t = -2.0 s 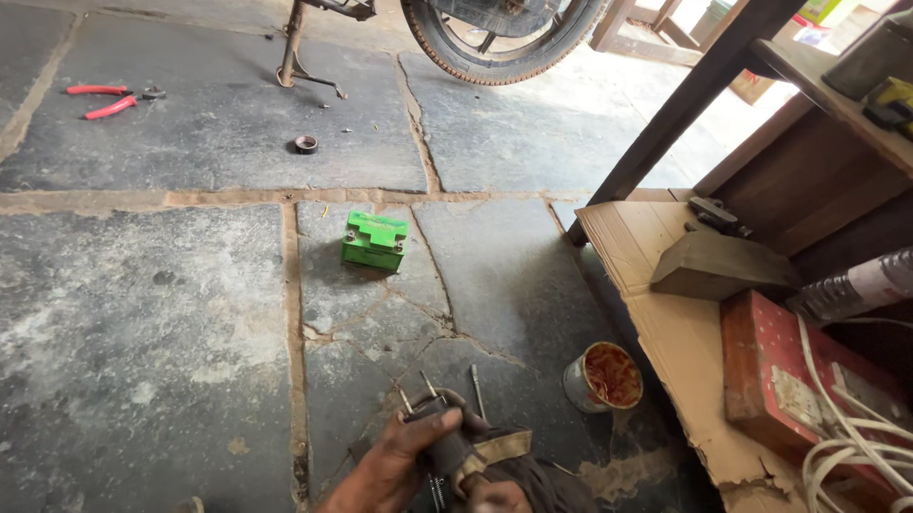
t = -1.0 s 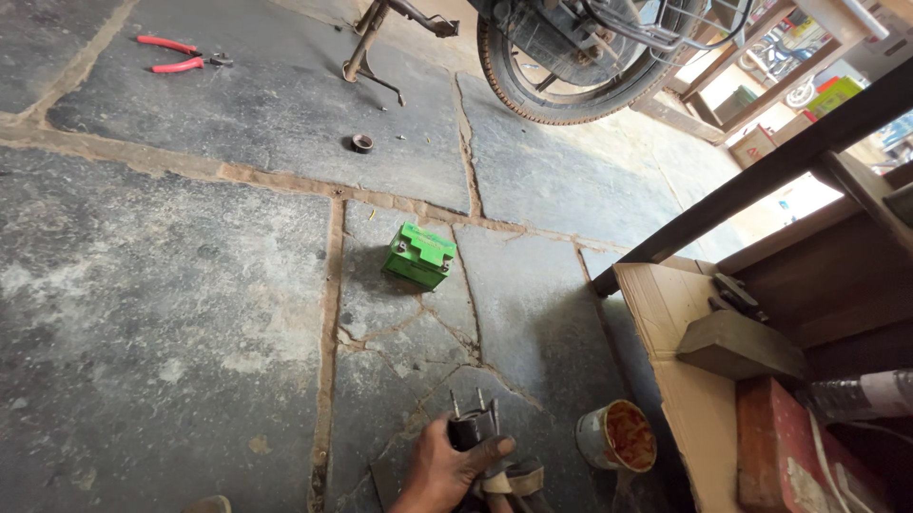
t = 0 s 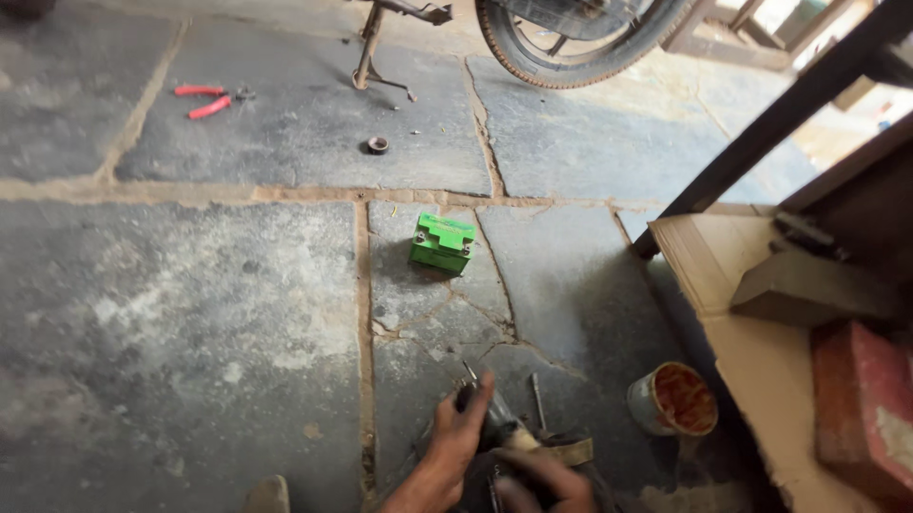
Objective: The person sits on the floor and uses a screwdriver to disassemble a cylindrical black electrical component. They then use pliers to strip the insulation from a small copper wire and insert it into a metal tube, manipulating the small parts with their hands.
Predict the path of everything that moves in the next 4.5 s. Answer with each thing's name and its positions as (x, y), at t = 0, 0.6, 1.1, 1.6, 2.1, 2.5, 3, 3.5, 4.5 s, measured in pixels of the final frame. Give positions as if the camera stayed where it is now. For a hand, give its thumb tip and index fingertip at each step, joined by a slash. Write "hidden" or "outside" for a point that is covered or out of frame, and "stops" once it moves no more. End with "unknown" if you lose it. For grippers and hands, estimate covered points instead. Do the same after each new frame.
black cylindrical motor housing: (485, 413) (487, 414) (487, 424) (486, 413) (486, 422) (486, 430) (497, 437) (491, 424) (503, 438)
dark rag with tan trim: hidden (708, 508) (680, 482) (629, 482) (588, 482) (560, 482) (659, 493) (636, 483) (675, 508)
left hand: (486, 374)/(488, 401) (481, 376)/(483, 409) (485, 382)/(483, 412) (454, 389)/(443, 410) (452, 402)/(439, 412) (495, 411)/(477, 422) (496, 397)/(501, 432) (473, 380)/(502, 424) (504, 404)/(504, 433)

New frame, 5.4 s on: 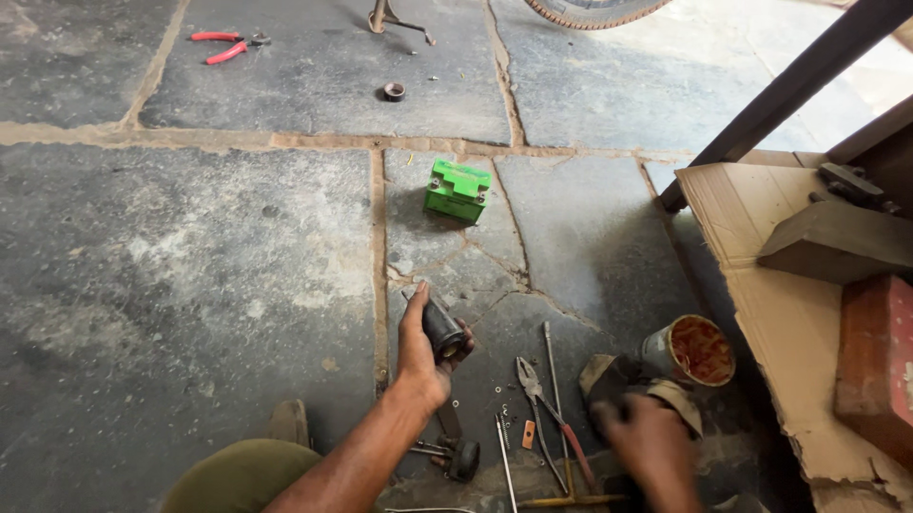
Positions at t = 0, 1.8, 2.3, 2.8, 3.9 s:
black cylindrical motor housing: (441, 328) (454, 334) (448, 345) (462, 354) (467, 352)
green-handled screwdriver: (511, 493) hidden hidden (558, 444) (542, 461)
left hand: (422, 287)/(444, 309) (433, 291)/(457, 319) (430, 299)/(455, 330) (450, 307)/(467, 335) (475, 316)/(470, 328)

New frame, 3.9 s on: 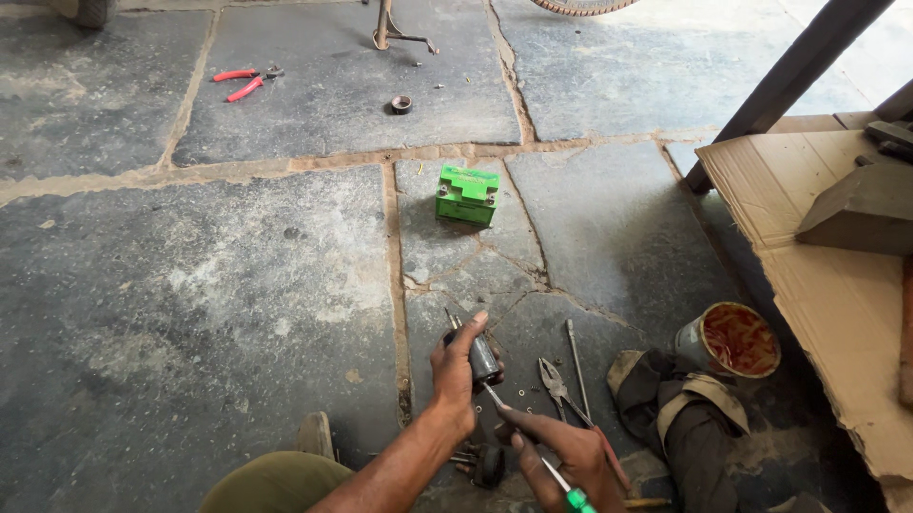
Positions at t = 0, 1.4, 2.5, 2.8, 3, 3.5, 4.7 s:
green-handled screwdriver: (546, 465) (552, 462) (572, 451) (546, 443) (517, 409) (522, 414) (551, 444)
left hand: (481, 319)/(481, 330) (476, 312)/(484, 323) (450, 313)/(485, 331) (460, 317)/(482, 333) (464, 321)/(490, 343) (469, 326)/(496, 349) (484, 325)/(483, 343)
right hand: (520, 439)/(510, 408) (524, 435)/(512, 406) (542, 417)/(530, 396) (524, 431)/(525, 399) (525, 429)/(515, 404) (530, 431)/(517, 410) (532, 414)/(528, 392)

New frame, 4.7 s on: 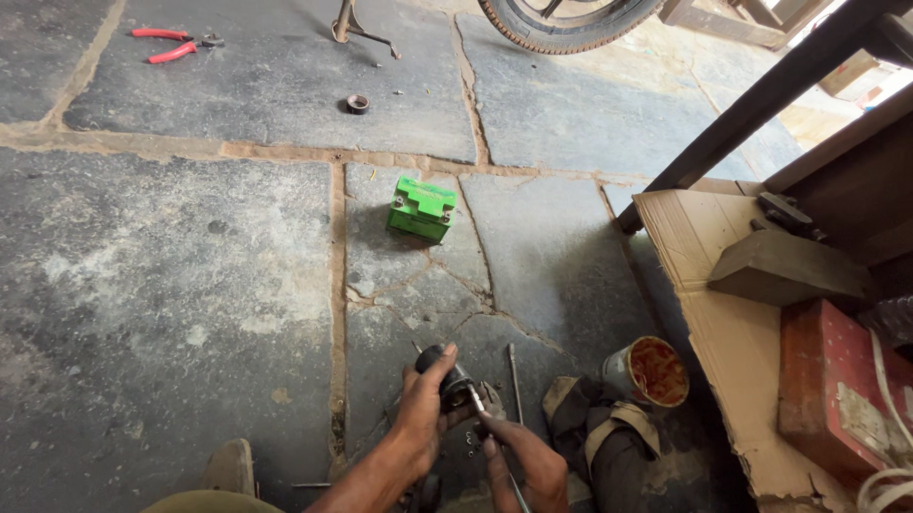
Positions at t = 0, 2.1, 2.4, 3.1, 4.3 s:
black cylindrical motor housing: (447, 376) hidden hidden (464, 398) (482, 413)
green-handled screwdriver: (509, 475) hidden hidden (543, 466) (528, 496)
left hand: (449, 347)/(442, 365) (509, 342)/(498, 345) (459, 337)/(460, 354) (432, 336)/(477, 377) (479, 396)/(485, 402)

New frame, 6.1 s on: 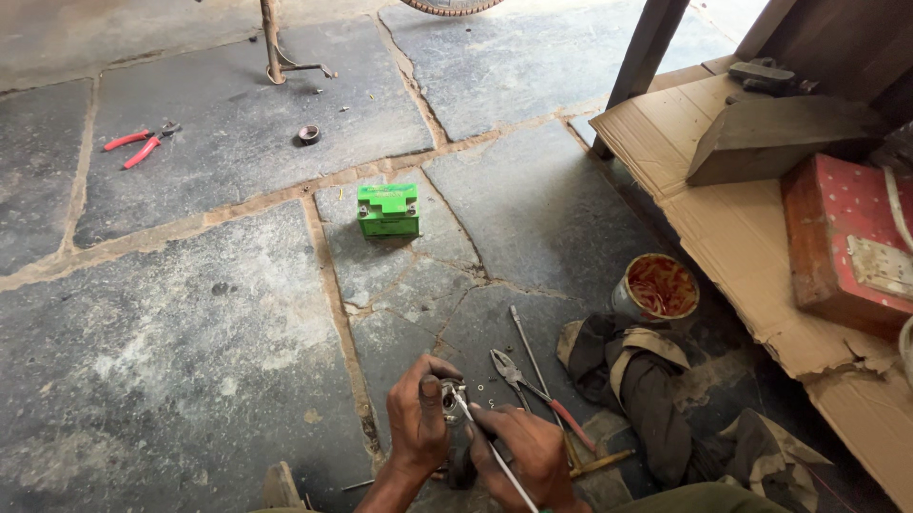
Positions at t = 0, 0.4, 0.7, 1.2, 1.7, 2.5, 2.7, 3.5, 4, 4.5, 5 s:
green-handled screwdriver: (508, 470) (504, 478) (504, 475) (508, 477) (507, 481) (510, 478) (505, 486) (511, 473) (509, 474) (508, 477) (507, 489)

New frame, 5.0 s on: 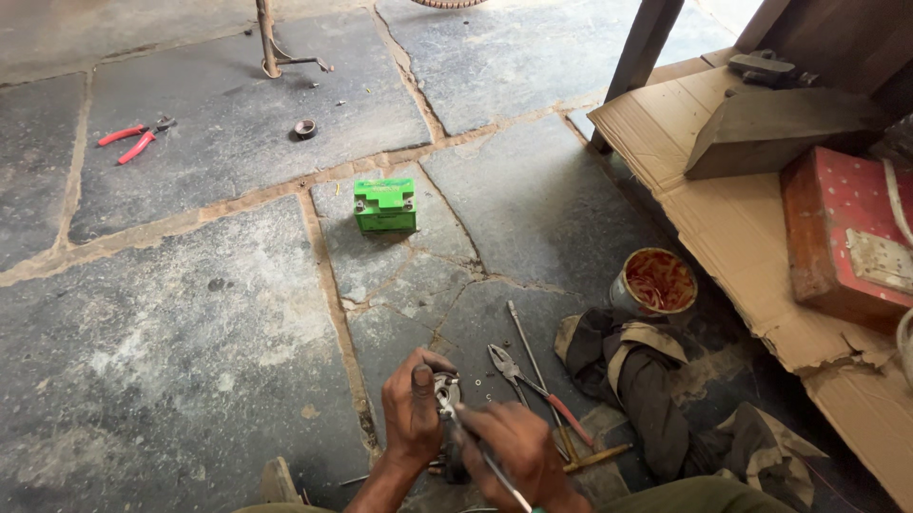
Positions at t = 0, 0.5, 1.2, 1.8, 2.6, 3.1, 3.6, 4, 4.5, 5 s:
black cylindrical motor housing: (444, 393) (443, 393) (443, 394) (442, 391) (444, 392) (442, 394) (438, 387) (437, 388) (437, 389) (405, 371)
green-handled screwdriver: (505, 482) (497, 477) (496, 476) (501, 463) (500, 476) (497, 479) (509, 463) (500, 458) (515, 456) (591, 347)
left hand: (417, 370)/(446, 374) (418, 369)/(447, 374) (417, 367)/(446, 374) (416, 367)/(446, 373) (417, 369)/(447, 375) (418, 369)/(447, 376) (413, 361)/(443, 370) (426, 365)/(435, 373) (418, 357)/(439, 373) (358, 327)/(405, 349)
right hand: (462, 429)/(465, 406) (463, 430)/(465, 410) (463, 431)/(464, 407) (462, 428)/(464, 408) (461, 430)/(463, 407) (460, 429)/(463, 410) (479, 427)/(477, 401) (473, 439)/(475, 411) (484, 431)/(483, 416) (574, 355)/(571, 372)

